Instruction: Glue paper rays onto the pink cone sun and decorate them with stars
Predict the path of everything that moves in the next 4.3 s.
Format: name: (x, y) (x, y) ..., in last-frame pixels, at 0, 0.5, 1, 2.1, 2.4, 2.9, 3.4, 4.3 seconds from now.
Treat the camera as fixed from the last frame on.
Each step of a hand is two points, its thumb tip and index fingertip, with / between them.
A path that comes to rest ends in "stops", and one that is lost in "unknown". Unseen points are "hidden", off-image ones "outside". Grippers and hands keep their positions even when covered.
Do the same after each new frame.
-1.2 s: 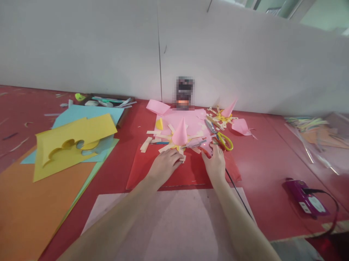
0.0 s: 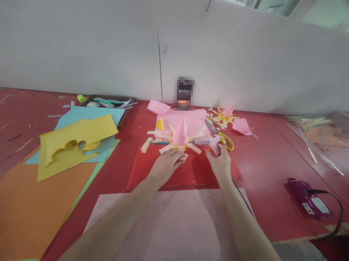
pink hot glue gun: (214, 143) (222, 142) (224, 144) stops
left hand: (182, 160)/(184, 160) (181, 160)/(181, 154) stops
right hand: (208, 151)/(215, 144) (217, 149)/(225, 144) (220, 150)/(227, 146) stops

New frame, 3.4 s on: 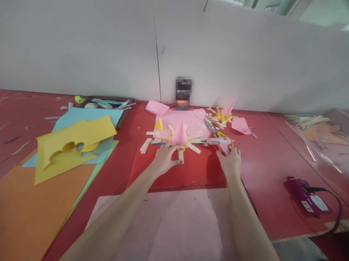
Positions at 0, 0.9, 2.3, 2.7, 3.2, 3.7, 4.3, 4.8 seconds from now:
left hand: (180, 160)/(182, 150) (180, 161)/(181, 152) (175, 126)/(175, 122) (182, 116)/(182, 117) (182, 112)/(185, 111) (183, 117)/(186, 118) (182, 118)/(183, 114) (153, 137)/(154, 136)

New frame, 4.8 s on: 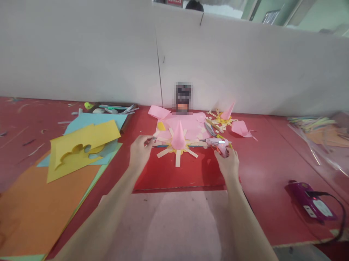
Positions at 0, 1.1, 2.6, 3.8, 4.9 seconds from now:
pink hot glue gun: (220, 145) (208, 147) (203, 149) (203, 149) (219, 145)
left hand: (154, 139)/(156, 139) (179, 160)/(177, 151) (177, 162)/(180, 161) (176, 162)/(180, 162) (177, 159)/(178, 156)
right hand: (216, 151)/(223, 148) (204, 154)/(210, 148) (202, 155)/(205, 148) (203, 155)/(205, 148) (213, 151)/(222, 147)

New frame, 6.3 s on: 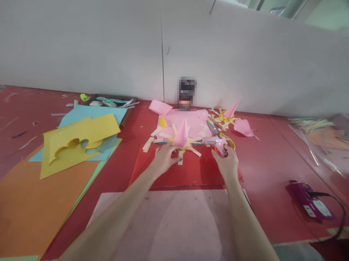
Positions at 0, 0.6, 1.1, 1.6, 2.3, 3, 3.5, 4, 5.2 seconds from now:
left hand: (180, 159)/(181, 151) (179, 158)/(179, 152) (179, 158)/(179, 150) (179, 158)/(182, 151) (179, 158)/(182, 153) (179, 158)/(181, 152) (179, 158)/(179, 153) (179, 158)/(179, 150) (184, 119)/(186, 116)

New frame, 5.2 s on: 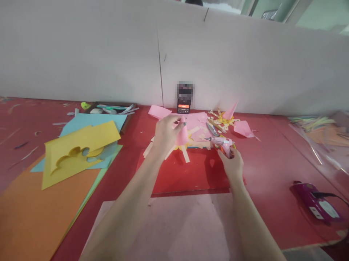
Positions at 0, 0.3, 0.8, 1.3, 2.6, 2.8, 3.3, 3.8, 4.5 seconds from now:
pink hot glue gun: (225, 144) (224, 145) (224, 144) (224, 145) (224, 145) (224, 145) (219, 146) (211, 145) (212, 146)
left hand: (184, 123)/(186, 121) (184, 124)/(183, 113) (184, 154)/(180, 157) (183, 154)/(179, 157) (185, 140)/(182, 136) (187, 137)/(185, 131) (181, 150)/(182, 152) (179, 154)/(183, 153) (179, 156)/(185, 158)
right hand: (219, 151)/(227, 148) (219, 151)/(225, 148) (219, 151)/(225, 148) (218, 151)/(225, 149) (219, 151)/(224, 149) (218, 151)/(224, 149) (215, 152)/(223, 147) (208, 154)/(214, 147) (208, 154)/(215, 148)

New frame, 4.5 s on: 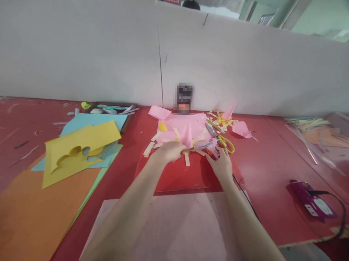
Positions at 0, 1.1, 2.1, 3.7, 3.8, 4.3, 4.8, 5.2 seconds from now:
pink hot glue gun: (210, 146) (211, 146) (209, 147) (208, 149) (208, 149) (210, 148) (215, 146) (221, 146)
left hand: (179, 156)/(184, 158) (181, 155)/(182, 157) (179, 160)/(183, 162) (176, 161)/(182, 165) (175, 161)/(182, 165) (174, 160)/(183, 164) (179, 150)/(186, 150) (181, 152)/(182, 154)
right hand: (207, 154)/(213, 148) (209, 153)/(214, 148) (208, 155)/(211, 149) (210, 156)/(211, 150) (210, 157)/(211, 150) (209, 156)/(213, 150) (212, 153)/(219, 149) (217, 152)/(224, 149)

